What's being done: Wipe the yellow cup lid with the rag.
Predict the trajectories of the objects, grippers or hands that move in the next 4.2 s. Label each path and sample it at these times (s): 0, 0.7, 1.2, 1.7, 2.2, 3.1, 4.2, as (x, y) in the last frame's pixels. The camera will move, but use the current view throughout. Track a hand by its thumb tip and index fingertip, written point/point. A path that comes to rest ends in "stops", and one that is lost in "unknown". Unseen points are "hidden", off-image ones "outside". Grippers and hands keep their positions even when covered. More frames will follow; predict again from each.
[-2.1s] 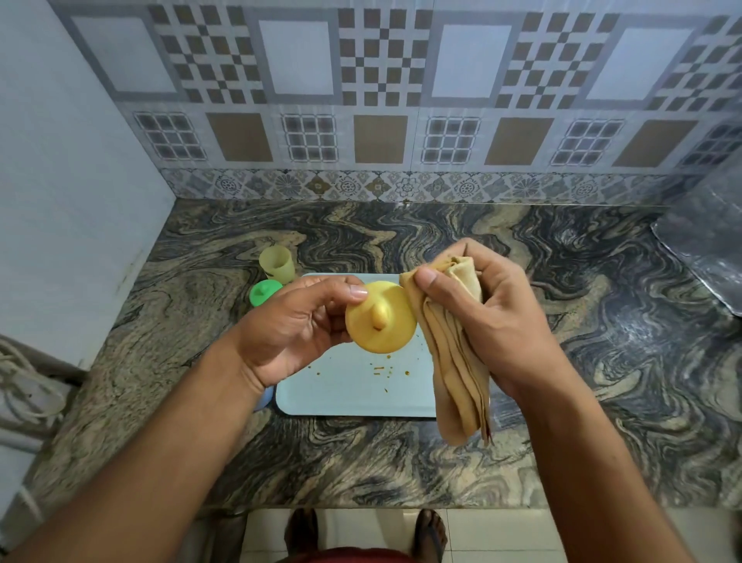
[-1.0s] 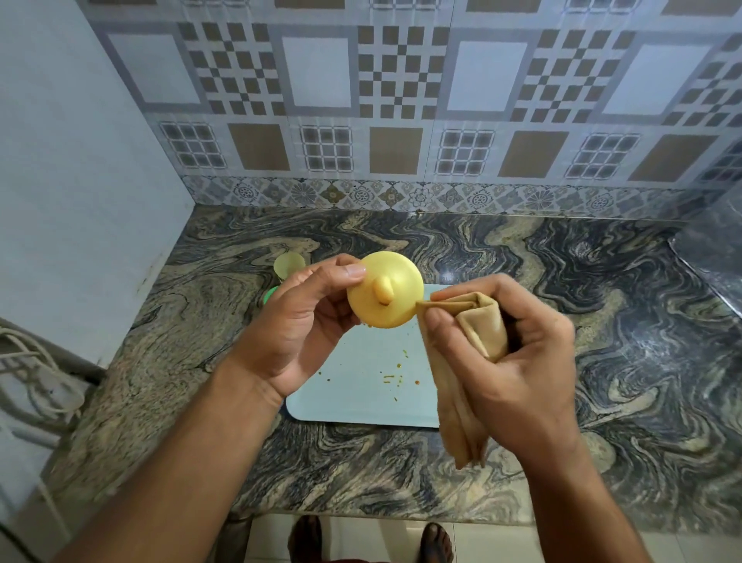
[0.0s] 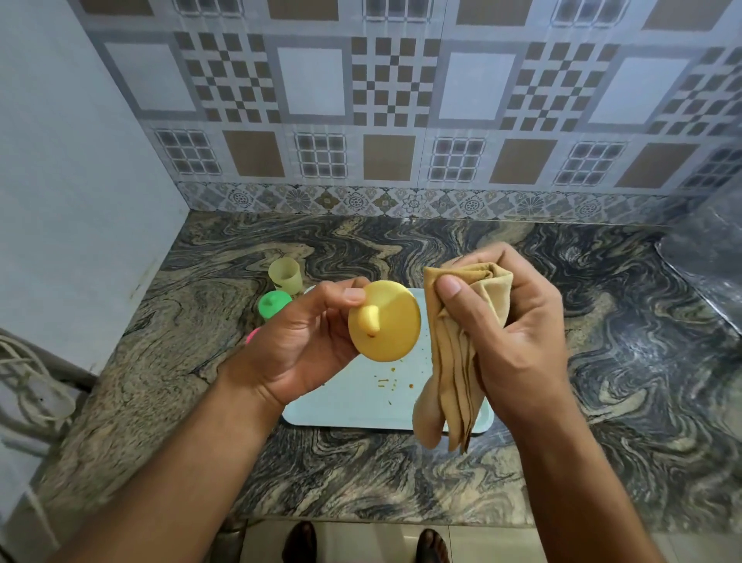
yellow cup lid: (384, 320) (422, 289) (424, 285) (419, 301) (414, 293) (417, 342) (397, 315)
tan rag: (457, 351) (472, 340) (450, 349) (462, 341) (459, 343) (490, 345) (472, 355)
left hand: (367, 306)/(372, 298) (394, 283)/(409, 290) (423, 323)/(425, 301) (409, 322)/(420, 303) (398, 294)/(415, 283) (406, 327)/(418, 335) (378, 318)/(386, 298)
right hand: (442, 283)/(449, 286) (464, 268)/(479, 276) (478, 271)/(484, 287) (467, 273)/(475, 278) (452, 282)/(462, 287) (467, 281)/(473, 285) (467, 282)/(473, 292)

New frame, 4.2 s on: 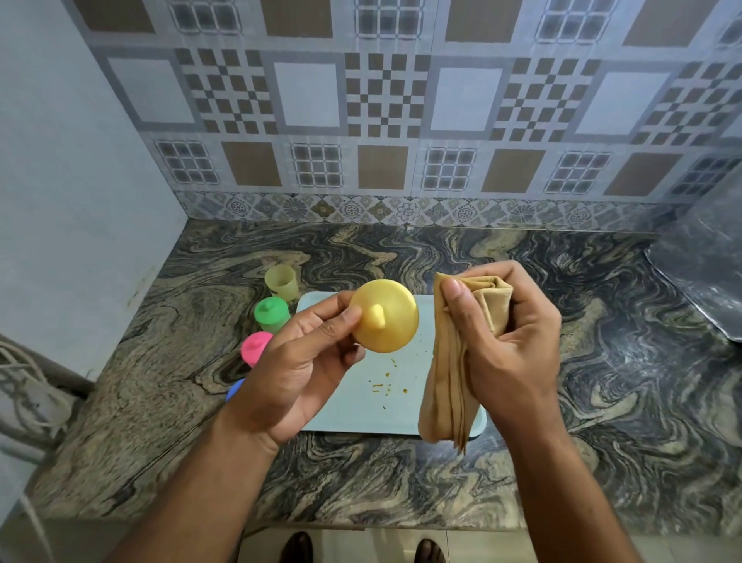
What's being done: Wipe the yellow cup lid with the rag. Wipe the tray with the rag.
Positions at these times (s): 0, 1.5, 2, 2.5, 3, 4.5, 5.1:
yellow cup lid: (384, 316) (376, 287) (380, 288) (396, 316) (275, 262) (283, 275) (280, 275)
tan rag: (457, 354) (418, 356) (411, 348) (427, 334) (434, 341) (411, 387) (392, 348)
left hand: (365, 318)/(375, 301) (369, 299)/(355, 289) (371, 301)/(361, 299) (383, 328)/(369, 315) (269, 262)/(262, 258) (284, 273)/(275, 268) (298, 367)/(299, 359)
right hand: (451, 285)/(457, 294) (398, 300)/(415, 297) (399, 298)/(408, 298) (414, 251)/(417, 263) (433, 263)/(430, 282) (416, 314)/(397, 331) (390, 318)/(383, 317)

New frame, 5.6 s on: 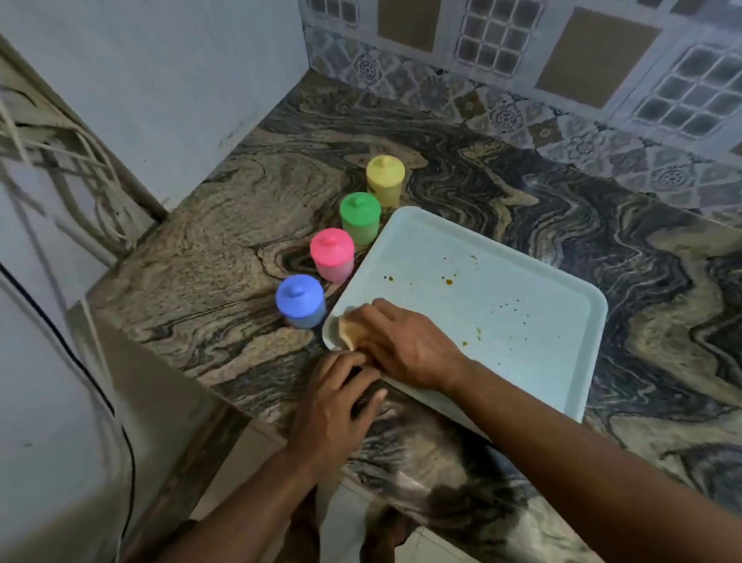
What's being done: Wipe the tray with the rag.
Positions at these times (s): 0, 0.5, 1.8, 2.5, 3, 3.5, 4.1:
tan rag: (351, 333) (399, 239) (473, 243) (488, 400) (516, 302) (613, 259) (530, 320)
left hand: (379, 386)/(376, 373) (379, 378)/(391, 369) (429, 403)/(438, 395) (459, 428)/(466, 413) stops
right hand: (363, 338)/(353, 314) (407, 245)/(406, 232) (481, 256)/(479, 248) (497, 403)/(505, 393) (522, 302)/(532, 292) (612, 244)/(635, 231) (532, 322)/(535, 305)

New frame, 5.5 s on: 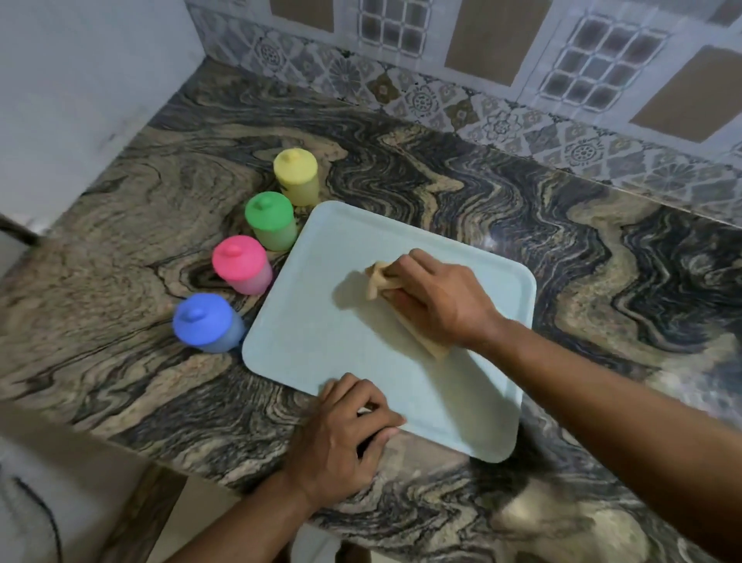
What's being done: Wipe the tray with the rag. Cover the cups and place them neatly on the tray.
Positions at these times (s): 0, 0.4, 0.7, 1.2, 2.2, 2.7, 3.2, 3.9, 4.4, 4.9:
tan rag: (392, 297) (339, 327) (389, 233) (278, 342) (534, 311) (574, 401) (584, 410) stops
pink lidded cup: (242, 263) (242, 263) (242, 263) (242, 263) (242, 263) (242, 263) (242, 263) (240, 267) (456, 259) (517, 285)
blue lidded cup: (209, 323) (209, 323) (209, 323) (209, 323) (209, 323) (209, 323) (209, 323) (181, 306) (375, 259) (452, 259)
left hand: (396, 425)/(400, 419) (379, 426)/(401, 414) (379, 425)/(402, 413) (382, 428)/(403, 418) (380, 429)/(402, 420) (397, 432)/(410, 411) (234, 368)/(183, 319) (195, 335)/(173, 283) (375, 288)/(379, 231) (449, 281)/(458, 235)
right hand: (390, 287)/(396, 271) (346, 330)/(339, 316) (390, 234)/(395, 220) (289, 339)/(282, 322) (533, 290)/(547, 282) (567, 386)/(602, 373) (333, 326)/(342, 285) (237, 295)/(249, 255) (440, 278)/(473, 253) (505, 291)/(532, 280)

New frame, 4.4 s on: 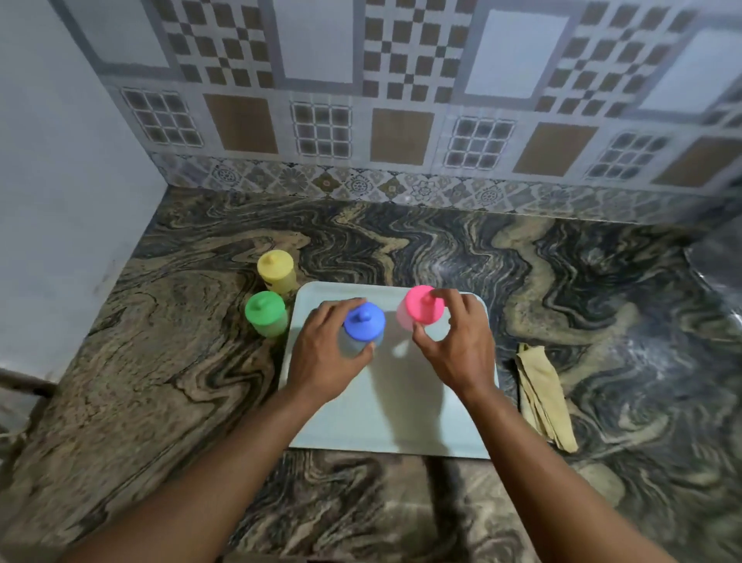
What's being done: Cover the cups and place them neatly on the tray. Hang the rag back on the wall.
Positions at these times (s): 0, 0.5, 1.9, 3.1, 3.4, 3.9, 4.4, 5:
yellow cup lid: (275, 263) (275, 263) (283, 259) (367, 296) (367, 296) (373, 234) (373, 212) (375, 213)
pale blue tray: (390, 367) (390, 367) (390, 367) (390, 367) (390, 369) (402, 295) (404, 259) (390, 347)
yellow cup: (278, 275) (278, 275) (281, 271) (367, 307) (367, 307) (373, 245) (374, 223) (375, 225)
green lidded cup: (267, 313) (267, 313) (269, 310) (317, 301) (317, 301) (327, 240) (333, 216) (335, 218)
pink lidded cup: (422, 308) (472, 313) (468, 313) (468, 313) (468, 313) (469, 251) (459, 230) (460, 232)
blue lidded cup: (363, 325) (419, 306) (417, 305) (417, 305) (417, 305) (420, 243) (416, 222) (417, 223)
left hand: (369, 348)/(361, 304) (422, 324)/(418, 287) (282, 326)/(267, 292) (291, 361)/(275, 329) (289, 383)/(286, 362) (299, 309)/(302, 297) (305, 278)/(304, 266) (432, 316)/(442, 304)
right hand: (415, 327)/(434, 301) (464, 322)/(481, 307) (285, 280)/(289, 248) (468, 365)/(477, 356) (494, 396)/(493, 378) (495, 330)/(491, 320) (479, 290)/(478, 283) (549, 333)/(560, 340)

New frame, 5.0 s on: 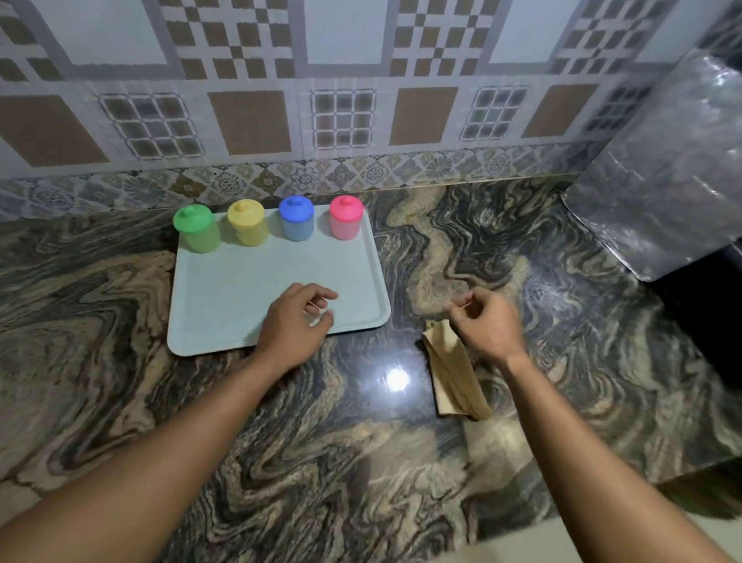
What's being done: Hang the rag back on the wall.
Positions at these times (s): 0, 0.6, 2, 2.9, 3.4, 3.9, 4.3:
tan rag: (454, 371) (465, 385) (411, 376) (322, 413) hidden hidden hidden
left hand: (327, 317)/(334, 302) (444, 323)/(447, 334) (312, 315)/(312, 311) (106, 376)/(74, 346) unknown
right hand: (445, 307)/(456, 312) (471, 379)/(473, 363) (437, 225)/(445, 241) (379, 288)/(364, 296) outside unknown

